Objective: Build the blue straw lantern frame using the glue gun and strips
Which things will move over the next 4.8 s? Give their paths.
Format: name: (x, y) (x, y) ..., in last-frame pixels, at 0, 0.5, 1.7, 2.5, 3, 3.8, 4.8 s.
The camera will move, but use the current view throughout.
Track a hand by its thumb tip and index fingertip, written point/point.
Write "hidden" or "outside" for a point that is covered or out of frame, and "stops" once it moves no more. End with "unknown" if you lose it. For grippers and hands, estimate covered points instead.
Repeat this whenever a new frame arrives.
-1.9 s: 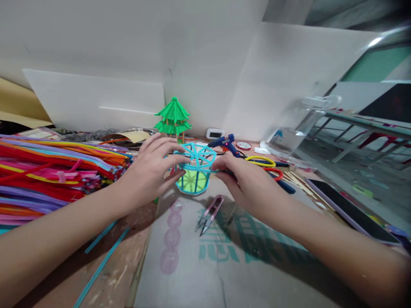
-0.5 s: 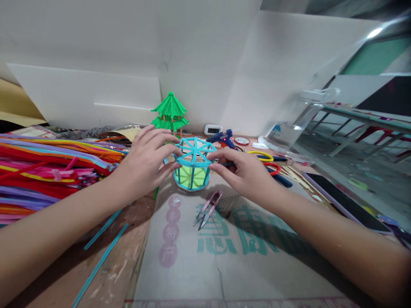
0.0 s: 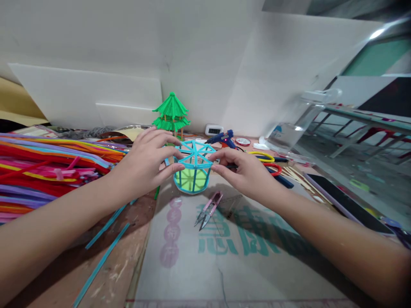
long light blue strip: (196, 166) (197, 167) (200, 166) (204, 165) (204, 166) (196, 170) (201, 170)
left hand: (184, 166)/(181, 160) (188, 168)/(190, 154) (191, 167)/(198, 161) (170, 146)/(170, 148) (161, 142)/(170, 142) (169, 146)/(179, 142) (192, 170)/(190, 169)
right hand: (212, 166)/(208, 163) (211, 166)/(208, 163) (210, 167)/(207, 164) (220, 157)/(217, 156) (220, 158)/(216, 157) (209, 170)/(206, 166) (211, 169)/(204, 166)

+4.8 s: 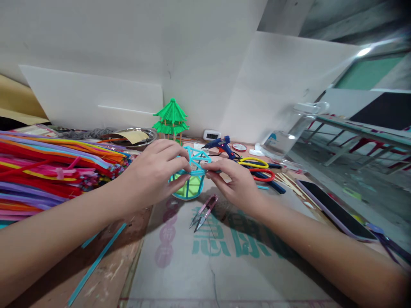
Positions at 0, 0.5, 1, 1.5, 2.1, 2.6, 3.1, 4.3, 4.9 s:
long light blue strip: (197, 173) (198, 173) (194, 172) (194, 171) (195, 172) (195, 171) (214, 187) (210, 192) (210, 192)
left hand: (189, 173)/(187, 172) (192, 172)/(188, 171) (183, 154)/(175, 165) (186, 168)/(182, 163) (184, 169)/(185, 171) (188, 170)/(186, 170) (186, 167)/(183, 168) (178, 158)/(176, 161) (150, 126)/(161, 130)
right hand: (207, 173)/(201, 169) (208, 173)/(202, 171) (206, 175)/(202, 173) (206, 173)/(203, 171) (206, 173)/(202, 171) (207, 174)/(202, 170) (211, 166)/(210, 160) (217, 165)/(216, 171) (221, 155)/(220, 159)

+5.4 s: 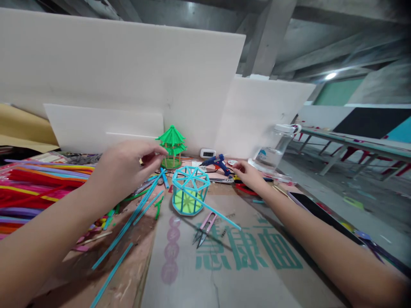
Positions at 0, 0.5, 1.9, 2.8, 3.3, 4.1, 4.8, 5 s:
dark blue glue gun: (216, 162) (215, 162) (247, 183) (235, 209) (232, 209) stops
long light blue strip: (209, 208) (209, 208) (216, 211) (206, 201) stops
left hand: (160, 157)/(163, 157) (151, 151)/(156, 149) (187, 189)/(192, 188) (189, 189)/(191, 185) (190, 191)/(191, 188) stops
right hand: (233, 169)/(234, 170) (227, 166)/(227, 164) (238, 187)/(232, 188) (224, 218)/(227, 210) (222, 219)/(227, 213) (221, 218)/(228, 212) stops

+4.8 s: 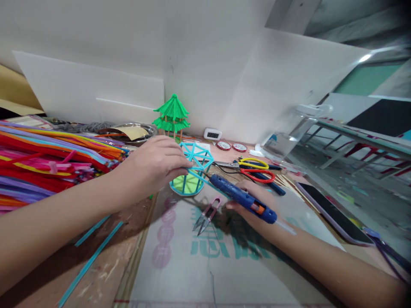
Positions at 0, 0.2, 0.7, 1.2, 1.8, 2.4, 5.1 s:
dark blue glue gun: (242, 198) (242, 198) (242, 197) (242, 198) (243, 197) (243, 194) (217, 141)
long light blue strip: (208, 183) (208, 183) (208, 182) (208, 183) (208, 183) (209, 182) (213, 174)
right hand: (224, 200)/(232, 197) (224, 201)/(232, 198) (224, 201)/(233, 199) (224, 201)/(233, 198) (225, 199)/(233, 199) (223, 199)/(232, 196) (238, 141)/(234, 142)

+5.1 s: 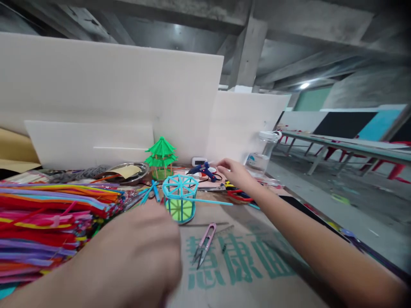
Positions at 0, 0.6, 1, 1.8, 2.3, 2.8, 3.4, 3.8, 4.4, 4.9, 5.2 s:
long light blue strip: (202, 201) (189, 200) stops
right hand: (218, 168)/(215, 169) (200, 205)/(199, 205) (197, 209)/(191, 208) (199, 202)/(198, 202) (199, 199)/(192, 191) (199, 199)/(191, 192) (199, 201)/(193, 182) (197, 203)/(194, 188) (197, 202)/(191, 191) (197, 203)/(193, 195) (197, 202)/(193, 195)

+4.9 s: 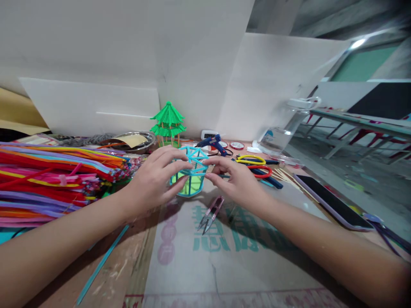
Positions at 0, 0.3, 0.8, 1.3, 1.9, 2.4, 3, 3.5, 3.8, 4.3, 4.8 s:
long light blue strip: (196, 174) (197, 173) (197, 171) (194, 170) (195, 172) (215, 164) (204, 165) (202, 167) (201, 167) (202, 183) (202, 183)
left hand: (185, 177)/(193, 168) (186, 175)/(191, 170) (187, 173)/(191, 166) (180, 163)/(180, 159) (179, 165)/(176, 156) (177, 165)/(178, 157) (175, 164)/(176, 154) (175, 163)/(176, 154) (174, 163)/(177, 154) (173, 165)/(182, 155) (181, 165)/(184, 162)
right hand: (206, 174)/(202, 166) (207, 172)/(203, 166) (207, 171)/(203, 165) (207, 170)/(204, 164) (207, 174)/(201, 168) (212, 166)/(215, 161) (213, 164)/(208, 157) (211, 167)/(210, 163) (213, 163)/(213, 165) (214, 171)/(208, 159) (211, 168)/(201, 163)

